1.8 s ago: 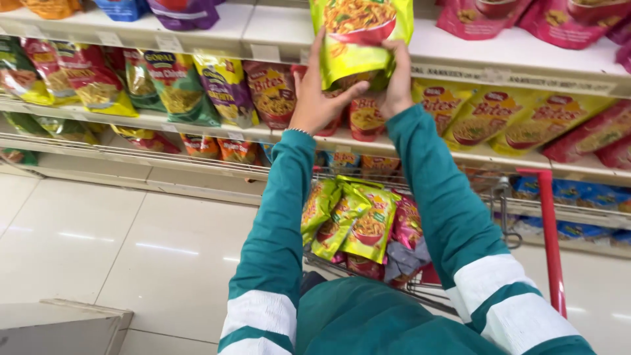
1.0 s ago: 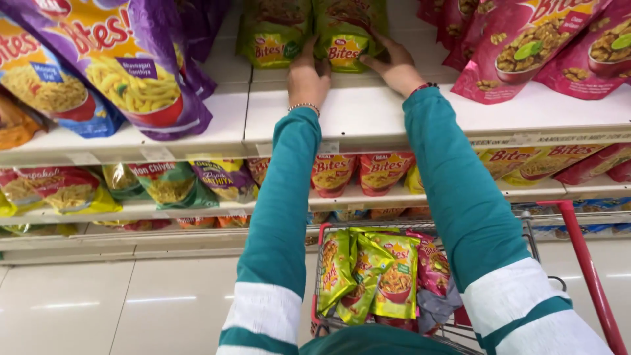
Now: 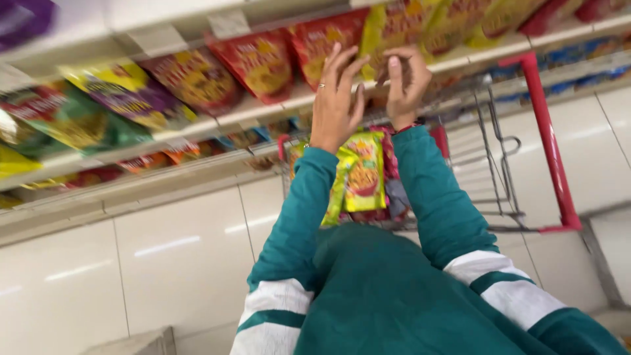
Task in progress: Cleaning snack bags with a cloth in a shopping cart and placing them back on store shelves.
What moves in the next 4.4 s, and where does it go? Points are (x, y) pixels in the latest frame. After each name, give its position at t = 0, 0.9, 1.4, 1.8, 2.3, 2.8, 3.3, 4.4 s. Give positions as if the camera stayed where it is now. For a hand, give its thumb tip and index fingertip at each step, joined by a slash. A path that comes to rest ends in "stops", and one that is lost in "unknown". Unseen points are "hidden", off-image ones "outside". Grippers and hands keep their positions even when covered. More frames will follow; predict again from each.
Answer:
lime green Bites snack bag: (338, 185) (349, 154) (362, 140) (374, 159) stops
grey cleaning cloth: (396, 197) (426, 170) (421, 168) (414, 151) (394, 137) (390, 139) (373, 137) (403, 160)
left hand: (360, 85)/(364, 57) (361, 197)/(332, 168) (371, 173)/(347, 149) (388, 180)/(381, 162) (386, 185)/(364, 178) (387, 189)/(367, 180) (388, 183)/(364, 179) (383, 187)/(361, 179)
right hand: (393, 58)/(387, 54) (418, 181)/(412, 167) (432, 159)/(428, 158) (420, 145)/(419, 137) (390, 152)/(385, 136) (387, 156)/(380, 139) (374, 153)/(367, 135) (395, 184)/(389, 164)

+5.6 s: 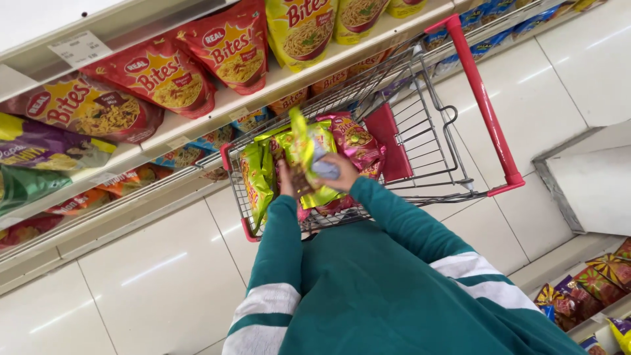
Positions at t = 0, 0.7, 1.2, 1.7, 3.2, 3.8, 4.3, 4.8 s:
lime green Bites snack bag: (308, 153) (304, 171) (312, 164) (307, 155) (301, 155) (299, 164) (300, 152) (254, 75)
grey cleaning cloth: (324, 166) (330, 158) (309, 165) (307, 149) (337, 147) stops
left hand: (286, 161)/(303, 165) (298, 181)/(304, 178) (300, 180)/(292, 172) (312, 183)/(293, 167) (287, 171)/(285, 173) (281, 169)/(281, 178) (277, 165)/(276, 171) (248, 95)/(243, 94)
right hand: (316, 182)/(317, 164) (327, 172)/(329, 152) (312, 180)/(303, 161) (314, 158)/(310, 138) (326, 154)/(326, 145) (325, 163)/(324, 164) (334, 146)/(332, 146) (290, 157)/(278, 70)

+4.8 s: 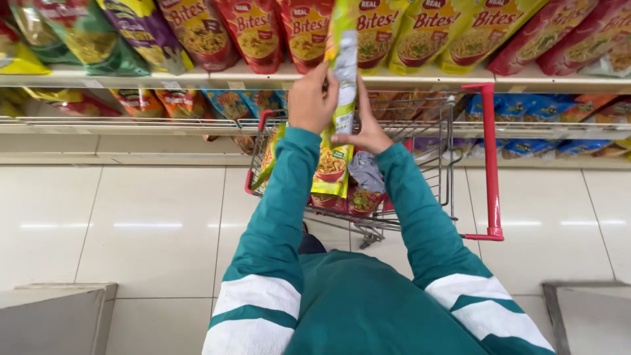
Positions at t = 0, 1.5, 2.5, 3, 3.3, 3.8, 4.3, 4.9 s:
lime green Bites snack bag: (342, 64) outside hidden hidden hidden hidden hidden hidden
lime green Bites snack bag: (332, 168) (332, 168) (332, 168) (332, 168) (322, 176) (330, 171) (335, 167) (334, 168)
grey cleaning cloth: (367, 172) (367, 172) (367, 172) (367, 172) (361, 177) (325, 168) (331, 153) (348, 142)
left hand: (331, 72)/(328, 71) outside outside (329, 132)/(331, 110) (317, 204)/(293, 183) (322, 210)/(309, 184) (323, 199)/(314, 172) (322, 198)/(318, 172)
right hand: (332, 139)/(360, 73) outside outside (359, 125)/(362, 108) (366, 190)/(362, 176) (334, 181)/(326, 164) (335, 164)/(336, 147) (343, 150)/(350, 133)

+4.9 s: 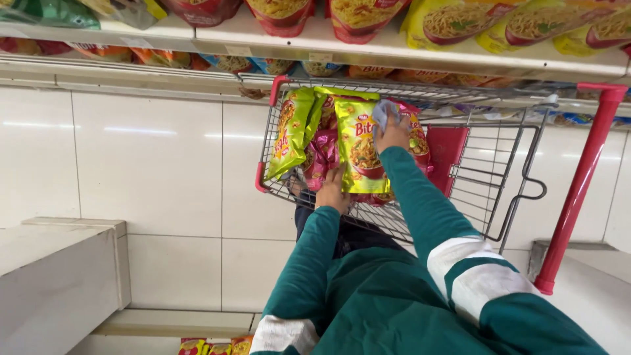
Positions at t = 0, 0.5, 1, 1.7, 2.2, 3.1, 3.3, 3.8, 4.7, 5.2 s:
lime green Bites snack bag: (362, 145) (363, 155) (352, 154) (367, 155) (371, 154) (370, 155) (373, 153) (372, 149) (371, 148) (379, 99)
grey cleaning cloth: (385, 114) (387, 156) (372, 185) (390, 167) (397, 136) (400, 122) (364, 143) (424, 165) (430, 219) (430, 219)
left hand: (345, 194)/(344, 162) (341, 201)/(336, 166) (353, 189)/(339, 181) (360, 210)/(370, 188) (349, 201)/(350, 170) (350, 202)/(351, 171) (348, 200)/(348, 171) (380, 190)/(356, 157) (351, 168)/(354, 165) (380, 177)/(343, 107)
right hand: (378, 127)/(390, 105) (380, 173)/(391, 150) (370, 191)/(374, 171) (387, 169)/(402, 157) (382, 146)/(402, 131) (385, 132)/(400, 119) (359, 166)/(362, 146) (407, 177)/(421, 165) (413, 174)/(418, 159) (395, 153)/(404, 111)

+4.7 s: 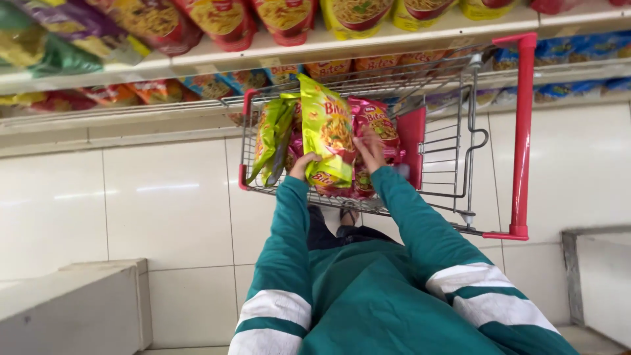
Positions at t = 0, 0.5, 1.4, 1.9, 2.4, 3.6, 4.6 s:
lime green Bites snack bag: (327, 133) (277, 59) outside outside outside hidden hidden
left hand: (315, 155)/(320, 155) (290, 111)/(251, 67) outside outside outside outside (385, 130)/(372, 132)
right hand: (359, 137)/(365, 128) (294, 87)/(297, 58) outside outside outside outside (402, 180)/(403, 180)

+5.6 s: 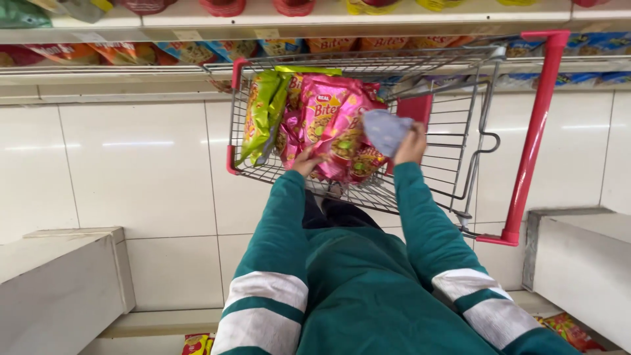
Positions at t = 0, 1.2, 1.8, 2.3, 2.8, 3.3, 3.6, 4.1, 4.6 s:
grey cleaning cloth: (385, 130) (374, 100) (364, 83) (364, 111) (356, 120) (356, 105) (359, 104) (351, 131) (396, 132)
pink Bites snack bag: (328, 120) (341, 118) (340, 117) (344, 117) (352, 90) (344, 118) (350, 120) (354, 116) (345, 112)
left hand: (325, 157)/(319, 139) (305, 150)/(303, 142) (304, 144)/(302, 139) (312, 141)/(305, 132) (336, 121)/(328, 98) (322, 140)/(332, 120) (324, 139)/(312, 129) (324, 139)/(314, 131) (319, 141)/(310, 133)
right hand: (414, 128)/(413, 122) (358, 111)/(375, 101) (353, 105)/(359, 92) (354, 132)/(361, 111) (346, 129)/(353, 120) (353, 132)/(353, 114) (360, 130)/(353, 109) (353, 157)/(339, 141) (382, 148)/(392, 130)

